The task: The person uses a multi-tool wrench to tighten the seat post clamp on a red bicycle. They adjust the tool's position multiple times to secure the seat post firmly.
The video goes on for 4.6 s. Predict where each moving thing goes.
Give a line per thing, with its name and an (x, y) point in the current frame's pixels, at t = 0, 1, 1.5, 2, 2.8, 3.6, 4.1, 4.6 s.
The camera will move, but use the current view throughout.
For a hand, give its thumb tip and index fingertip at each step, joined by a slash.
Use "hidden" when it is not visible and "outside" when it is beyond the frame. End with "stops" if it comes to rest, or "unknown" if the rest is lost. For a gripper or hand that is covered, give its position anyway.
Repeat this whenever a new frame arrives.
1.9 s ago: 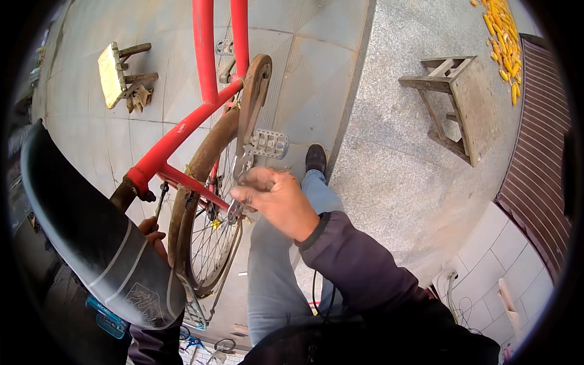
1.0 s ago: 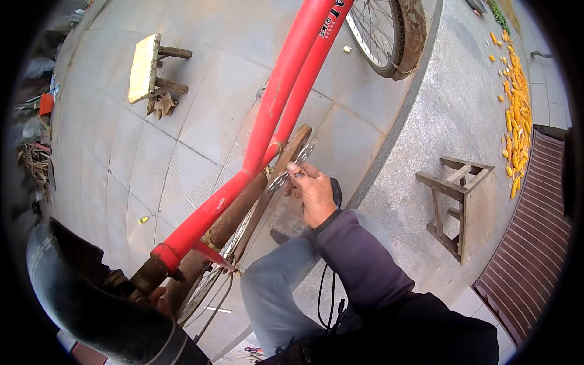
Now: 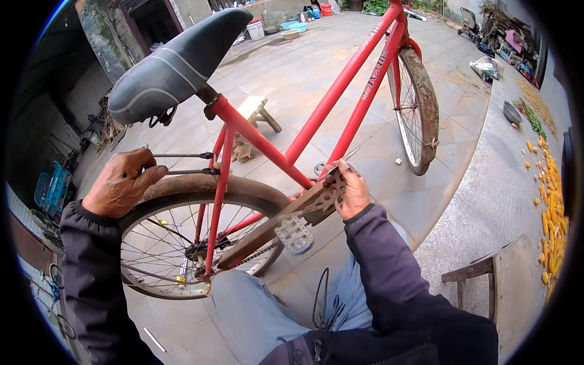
rusty brown flat multi-hole wrench: (327, 195) (289, 214) (241, 164) (221, 131) (215, 108) (218, 108) (217, 110) (212, 108)
silver multi-tool wrench with hexagonal holes: (328, 173) (299, 168) (300, 138) (267, 127) (262, 105) (281, 110) (271, 111) (268, 105)
left hand: (165, 169)/(152, 171) (257, 242)/(262, 254) (206, 183)/(211, 197) (189, 141)/(195, 144) (184, 123)/(186, 124) (177, 118)/(183, 122) (175, 117)/(182, 119) (175, 123)/(175, 125)
right hand: (342, 162)/(335, 166) (333, 141)/(306, 155) (296, 109)/(282, 123) (242, 126)/(246, 125) (238, 106)/(242, 105) (279, 70)/(258, 89) (248, 109)/(250, 104) (244, 100)/(245, 94)

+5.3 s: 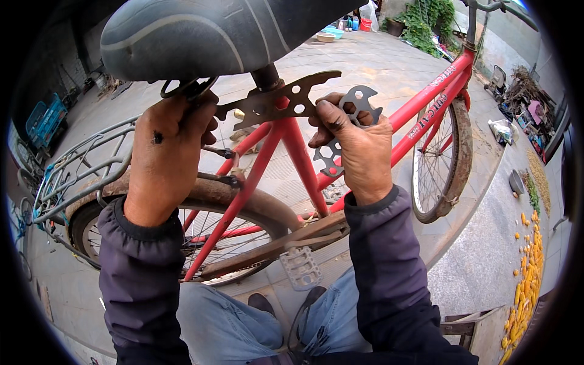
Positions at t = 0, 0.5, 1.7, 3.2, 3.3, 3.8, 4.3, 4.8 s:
silver multi-tool wrench with hexagonal holes: (347, 128) (351, 105) (336, 129) (337, 125) (335, 127) (333, 130) (348, 125) (353, 109)
left hand: (210, 104)/(215, 104) (214, 123)/(216, 122) (208, 105)/(204, 90) (241, 110)/(247, 132) (237, 109)/(238, 137) (239, 108)/(234, 138) (244, 118)/(235, 145) (233, 141)/(233, 129)
right hand: (324, 105)/(322, 100) (324, 85)/(324, 80) (303, 117)/(306, 119) (301, 117)/(308, 120) (301, 116)/(309, 120) (300, 118)/(306, 122) (305, 114)/(316, 115) (307, 100)/(322, 95)

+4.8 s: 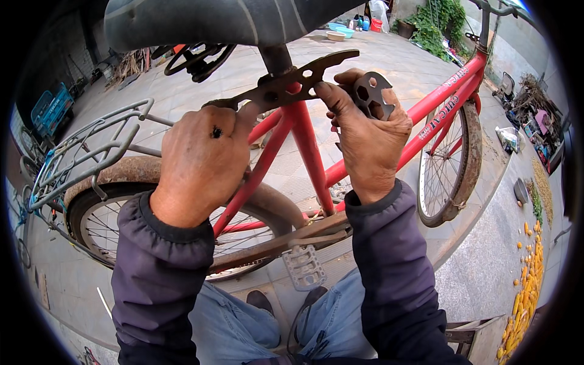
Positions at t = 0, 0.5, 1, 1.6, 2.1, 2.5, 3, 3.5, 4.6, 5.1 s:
rusty brown flat multi-hole wrench: (283, 89) (282, 88) (285, 86) (288, 83) (295, 83) (295, 80) (282, 86) (286, 85) (294, 85) (296, 92)
silver multi-tool wrench with hexagonal holes: (368, 102) (367, 101) (365, 95) (362, 93) (372, 113) (350, 118) (343, 119) (344, 120) (353, 121) (354, 123)
left hand: (241, 130)/(241, 118) (248, 100)/(218, 79) (258, 118)/(269, 109) (252, 117)/(270, 110) (262, 112)/(276, 103) (258, 119)/(270, 94) (222, 107)/(231, 101) (214, 112)/(226, 110) (215, 78)/(232, 76) (239, 107)/(249, 110)
right hand: (321, 90)/(336, 87) (319, 90)/(337, 83) (319, 87)/(338, 82) (319, 83)/(335, 76) (377, 65)/(355, 73) (334, 76)/(330, 79) (333, 74)/(329, 86) (339, 74)/(333, 85) (362, 74)/(349, 83) (363, 76)/(347, 88)

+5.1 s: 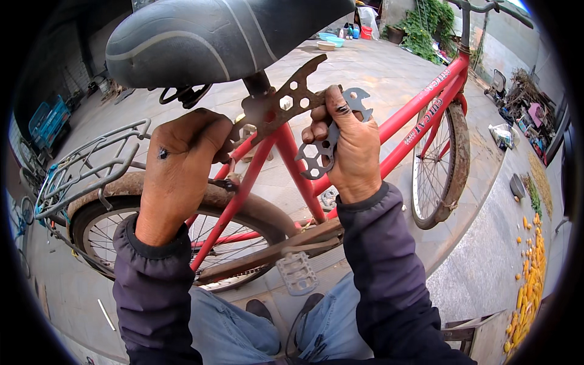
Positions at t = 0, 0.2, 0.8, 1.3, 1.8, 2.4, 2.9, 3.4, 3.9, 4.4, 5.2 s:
rusty brown flat multi-hole wrench: (276, 109) (266, 112) (250, 118) (278, 137) (253, 210) (230, 212) (217, 201) (228, 202) (235, 197) (229, 204) (259, 210)
silver multi-tool wrench with hexagonal holes: (332, 134) (321, 138) (311, 142) (333, 143) (316, 155) (298, 173) (275, 179) (287, 187) (286, 173) (280, 174) (278, 170)
left hand: (225, 126)/(235, 128) (223, 139)/(226, 139) (211, 146)/(211, 137) (231, 170)/(237, 155) (231, 240)/(239, 238) (271, 238)/(263, 244) (251, 217)/(256, 217) (256, 220)/(262, 222) (220, 227)/(277, 228) (204, 216)/(269, 225) (242, 221)/(277, 221)
right hand: (338, 90)/(325, 102) (320, 95)/(309, 105) (300, 105)/(292, 111) (339, 95)/(313, 110) (346, 93)/(299, 123) (333, 105)/(283, 137) (296, 152)/(261, 164) (288, 192)/(267, 178) (287, 171)/(278, 182) (286, 169)/(274, 181) (270, 177)/(268, 171)

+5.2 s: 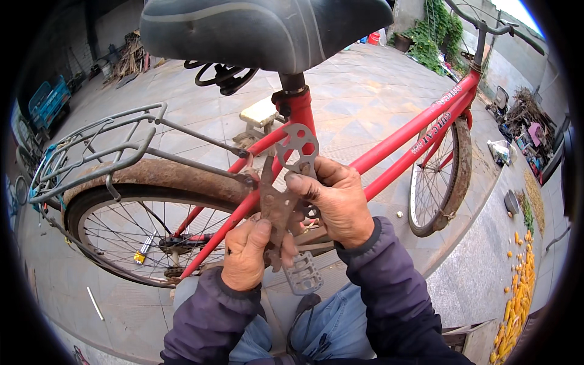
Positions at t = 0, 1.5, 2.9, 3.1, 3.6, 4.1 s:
rusty brown flat multi-hole wrench: (276, 208) (202, 226) (236, 225) stops
silver multi-tool wrench with hexagonal holes: (300, 169) (302, 142) (301, 138) (302, 139) (306, 143) (305, 144)
left hand: (260, 218)/(292, 220) (236, 217)/(217, 216) (255, 217)/(238, 211) (253, 217)/(236, 210) (249, 216)/(231, 210) (251, 213)/(229, 209)
right hand: (293, 176)/(289, 169) (305, 137)/(297, 161) (300, 138)/(295, 165) (306, 135)/(297, 165) (327, 126)/(296, 162) (326, 124)/(295, 170)

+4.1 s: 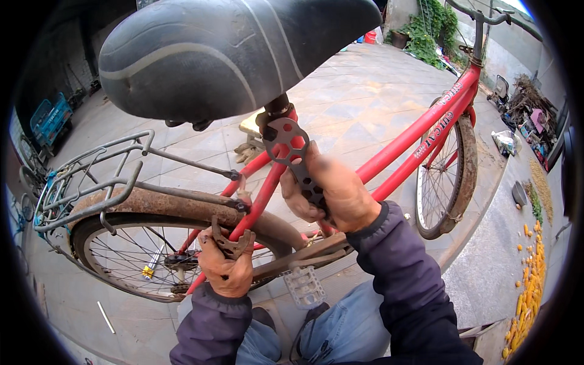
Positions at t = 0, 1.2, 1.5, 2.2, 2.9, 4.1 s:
rusty brown flat multi-hole wrench: (232, 245) (237, 243) (239, 246) (189, 264) (214, 188) (232, 142)
silver multi-tool wrench with hexagonal holes: (297, 164) (342, 147) (328, 171) (305, 214) (303, 215) (308, 220)
left hand: (249, 233)/(227, 230) (251, 238)/(230, 224) (251, 242)/(230, 224) (159, 236)/(205, 244) (217, 142)/(226, 159) (255, 117)/(255, 119)
right hand: (317, 143)/(289, 191) (352, 121)/(346, 173) (343, 145)/(321, 190) (321, 195)/(297, 230) (315, 199)/(295, 230) (316, 203)/(303, 234)

